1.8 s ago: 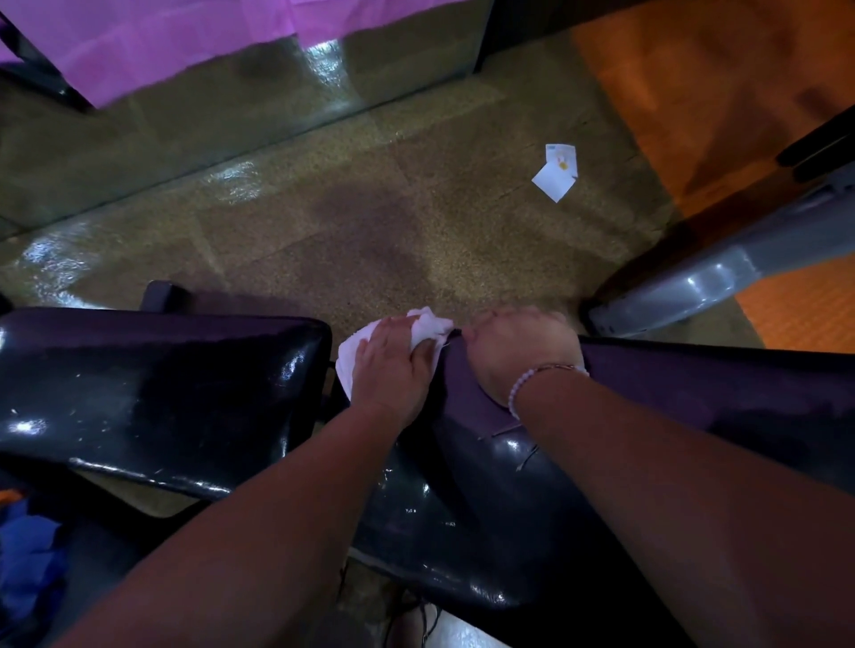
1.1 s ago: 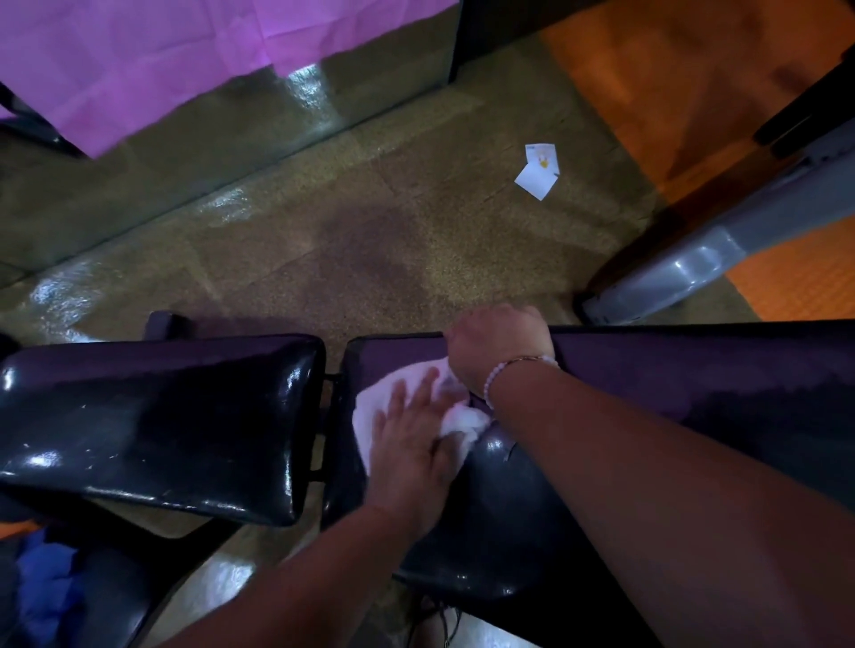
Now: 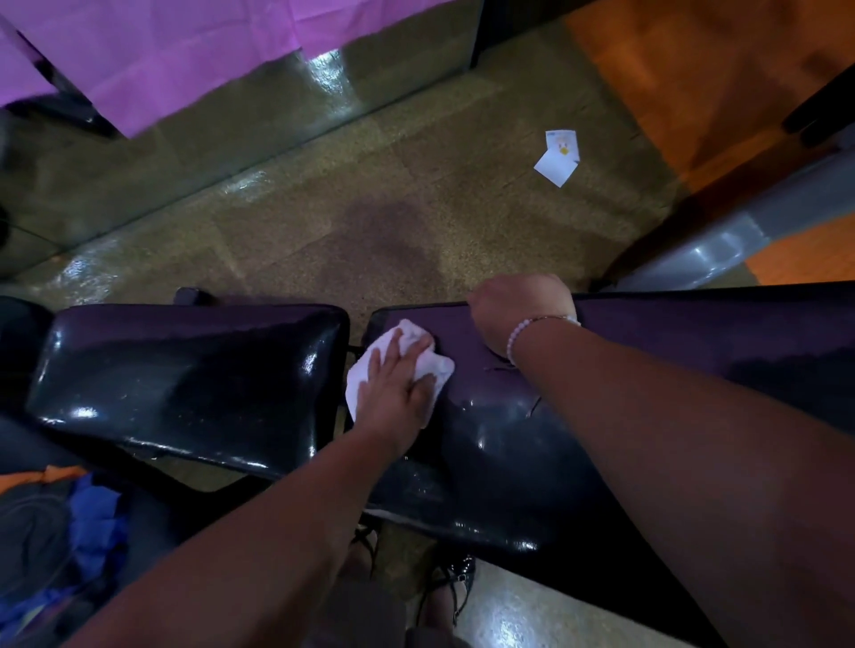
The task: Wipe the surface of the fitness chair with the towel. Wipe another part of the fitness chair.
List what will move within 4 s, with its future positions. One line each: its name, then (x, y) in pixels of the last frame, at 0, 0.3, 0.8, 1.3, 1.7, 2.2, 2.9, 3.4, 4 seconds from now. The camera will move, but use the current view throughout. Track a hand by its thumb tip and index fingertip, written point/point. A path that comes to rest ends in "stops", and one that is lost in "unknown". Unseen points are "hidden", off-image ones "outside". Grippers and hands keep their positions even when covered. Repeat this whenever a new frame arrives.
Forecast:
white towel: (397, 374) (450, 469) (369, 459) (413, 489) (362, 471) (402, 472) (375, 393) (370, 360) (291, 351)
left hand: (434, 373)/(429, 333) (507, 488)/(499, 426) (401, 438)/(386, 404) (459, 517)/(457, 457) (387, 451)/(375, 415) (449, 485)/(450, 440) (394, 388)/(381, 386) (391, 349)/(386, 338) (302, 383)/(299, 339)
right hand: (491, 296)/(481, 298) (464, 328)/(457, 322) (455, 398)/(450, 346) (456, 394)/(446, 346) (454, 394)/(446, 345) (455, 391)/(442, 341) (450, 397)/(442, 343) (455, 399)/(440, 344) (385, 394)/(392, 378)

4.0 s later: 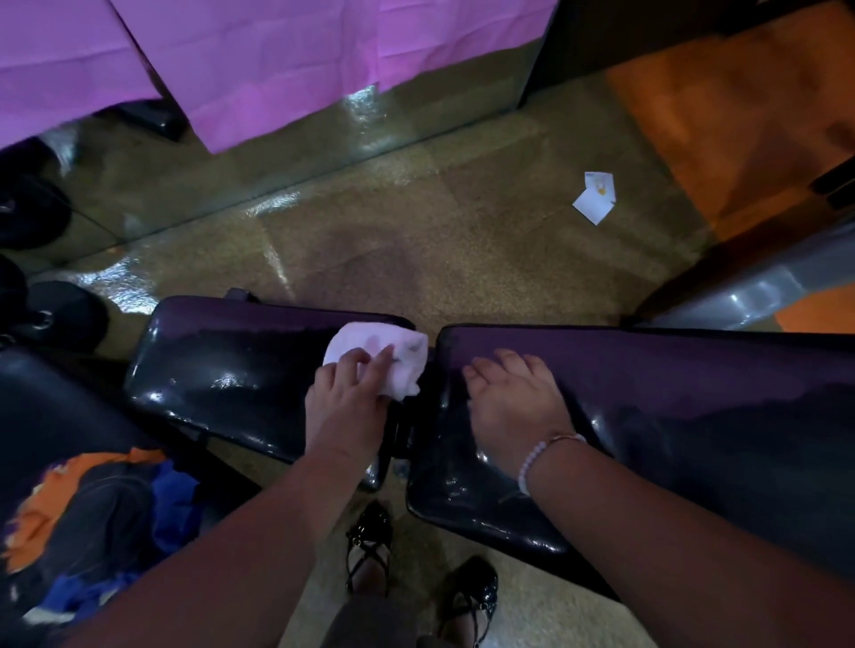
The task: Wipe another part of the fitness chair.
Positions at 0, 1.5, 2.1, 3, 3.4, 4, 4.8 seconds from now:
white towel: (378, 358) (358, 376) (363, 344) (323, 407) (329, 421) (316, 395) (319, 334)
left hand: (387, 391)/(386, 347) (169, 341)/(166, 317) stops
right hand: (475, 407)/(475, 393) (344, 397)/(332, 348) (341, 368)/(336, 328) (314, 433)/(284, 388) (347, 473)/(282, 431) (316, 442)/(264, 407) (282, 355)/(295, 302)

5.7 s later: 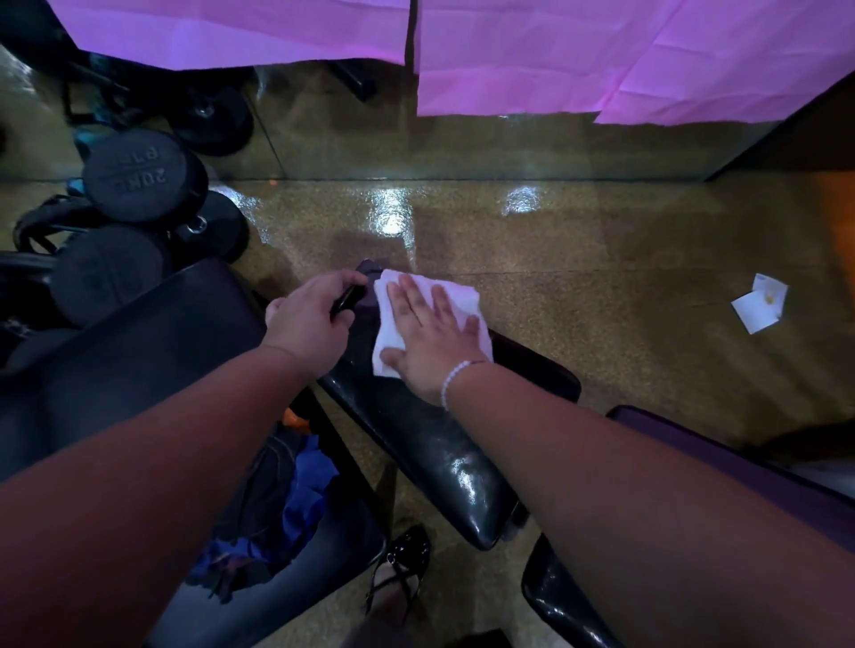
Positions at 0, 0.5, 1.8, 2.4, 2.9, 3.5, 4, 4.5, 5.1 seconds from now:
white towel: (430, 326) (373, 353) (362, 325) (379, 338) (418, 385) (387, 333) (416, 385) (464, 413) (530, 424)
left hand: (344, 308)/(365, 277) (331, 276)/(342, 253) (426, 351)/(424, 301) (440, 372)/(441, 317) (467, 428)/(470, 381) (445, 347)/(443, 303) (453, 440)/(477, 391) (448, 418)/(475, 369) (383, 359)/(392, 319)
right hand: (384, 343)/(393, 280) (343, 394)/(306, 337) (481, 368)/(496, 326) (481, 366)/(496, 325) (481, 365)/(495, 324) (488, 457)/(494, 410) (526, 456)/(513, 399) (457, 421)/(460, 378) (506, 446)/(522, 410)

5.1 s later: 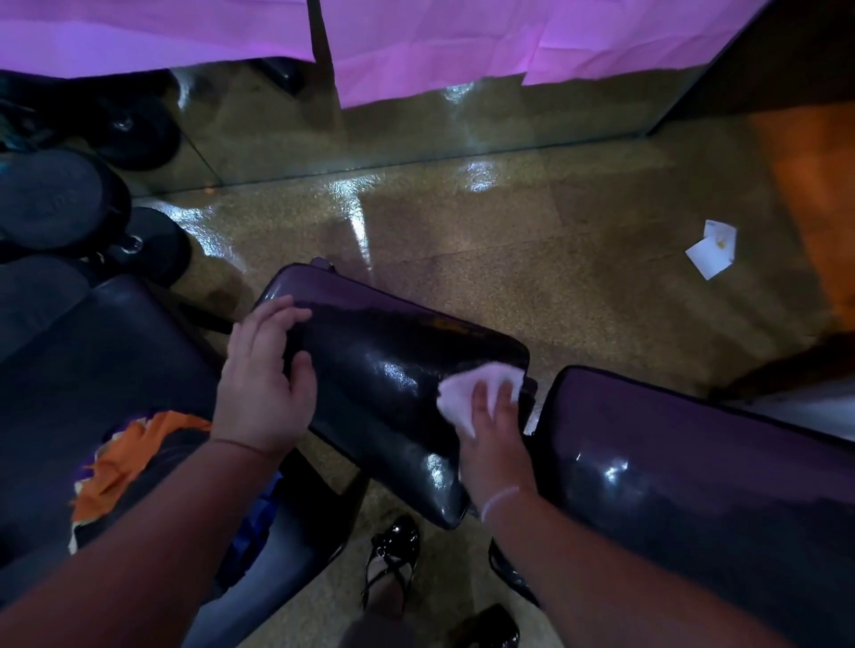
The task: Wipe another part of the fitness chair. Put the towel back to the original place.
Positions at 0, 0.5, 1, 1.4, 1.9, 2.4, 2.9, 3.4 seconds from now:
white towel: (480, 398) (386, 554) (448, 415) (422, 439) (296, 403) (118, 433) (100, 405) (85, 403)
left hand: (304, 354)/(308, 312) (370, 386)/(393, 370) (439, 363)/(447, 402) (424, 429)/(429, 403) (267, 384)/(276, 377) (91, 425)/(66, 437) (67, 413)/(17, 417) (173, 420)/(140, 387)
right hand: (456, 424)/(472, 385) (401, 554)/(382, 516) (441, 389)/(430, 395) (449, 429)/(444, 401) (342, 391)/(363, 382) (361, 428)/(369, 419) (368, 438)/(371, 430) (398, 450)/(401, 446)

